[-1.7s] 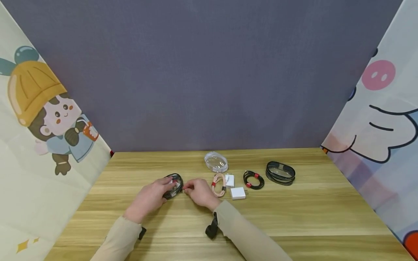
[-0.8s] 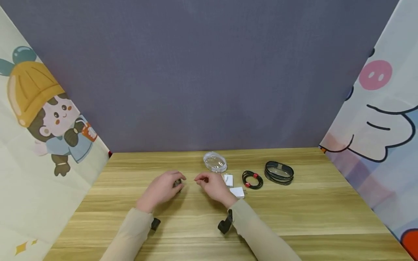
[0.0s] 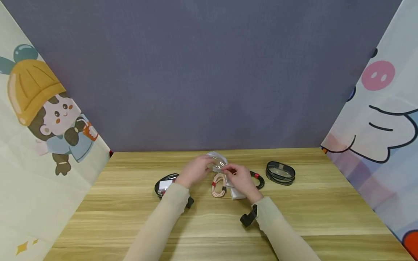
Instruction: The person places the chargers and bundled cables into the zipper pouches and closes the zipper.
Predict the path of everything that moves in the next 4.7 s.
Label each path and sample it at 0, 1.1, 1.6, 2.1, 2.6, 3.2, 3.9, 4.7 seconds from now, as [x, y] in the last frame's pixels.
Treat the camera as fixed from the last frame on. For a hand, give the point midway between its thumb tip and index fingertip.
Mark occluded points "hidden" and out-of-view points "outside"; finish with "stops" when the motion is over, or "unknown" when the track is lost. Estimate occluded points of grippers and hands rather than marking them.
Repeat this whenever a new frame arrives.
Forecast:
coiled pink cable: [219, 185] [219, 185] [219, 187] [223, 187] [225, 186] [229, 184] [230, 173] [225, 167]
left hand: [216, 168] [216, 171] [209, 173] [210, 176] [210, 174] [210, 174] [210, 166] [210, 167]
right hand: [224, 172] [230, 172] [225, 176] [227, 177] [229, 178] [232, 174] [236, 165] [233, 160]

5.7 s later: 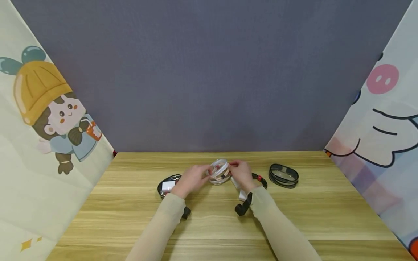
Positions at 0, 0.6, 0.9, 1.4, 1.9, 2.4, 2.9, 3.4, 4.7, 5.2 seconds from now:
coiled pink cable: [221, 173] [222, 170] [221, 173] [219, 173] [219, 174] [218, 175] [218, 175] [218, 175] [217, 175] [216, 180]
white charger: [235, 183] [235, 183] [235, 183] [235, 183] [235, 183] [235, 183] [235, 183] [244, 181] [243, 180] [232, 185]
right hand: [230, 166] [233, 166] [228, 169] [227, 171] [228, 171] [235, 166] [246, 168] [245, 176] [245, 179] [236, 182]

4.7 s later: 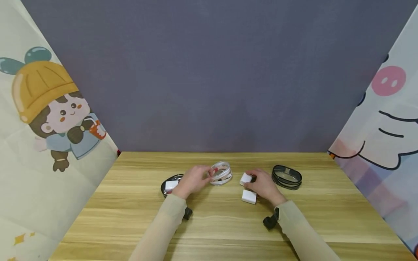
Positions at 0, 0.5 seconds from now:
white charger: [246, 179] [237, 182]
right hand: [248, 179] [239, 182]

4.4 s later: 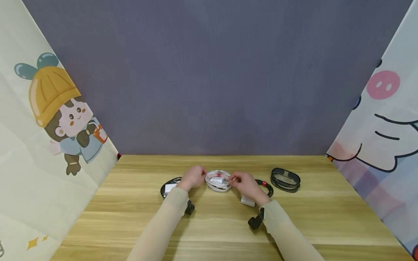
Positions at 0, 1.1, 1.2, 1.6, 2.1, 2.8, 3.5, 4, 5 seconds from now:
left hand: [207, 177] [208, 178] [208, 178] [206, 180] [204, 182] [204, 185] [204, 185] [204, 179] [206, 180]
right hand: [230, 183] [219, 183] [219, 184] [220, 183] [220, 183] [220, 183] [219, 184] [220, 189] [216, 189]

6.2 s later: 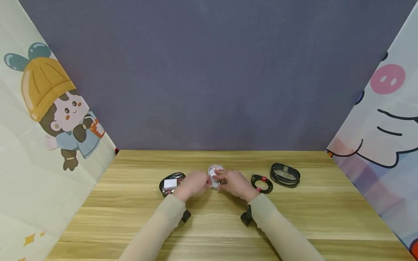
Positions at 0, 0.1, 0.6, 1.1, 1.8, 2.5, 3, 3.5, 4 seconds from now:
left hand: [210, 187] [211, 189] [207, 185] [202, 178] [206, 176] [202, 180] [200, 183] [200, 185] [203, 188]

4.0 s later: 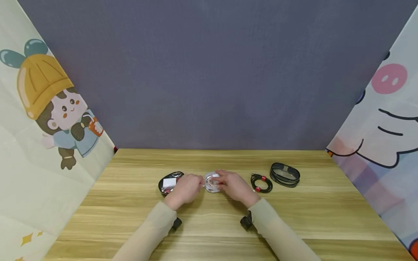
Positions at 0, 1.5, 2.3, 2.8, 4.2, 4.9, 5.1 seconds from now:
left hand: [203, 188] [205, 187] [206, 186] [209, 179] [207, 182] [204, 184] [205, 184]
right hand: [216, 185] [223, 187] [223, 187] [224, 187] [225, 186] [222, 186] [221, 186]

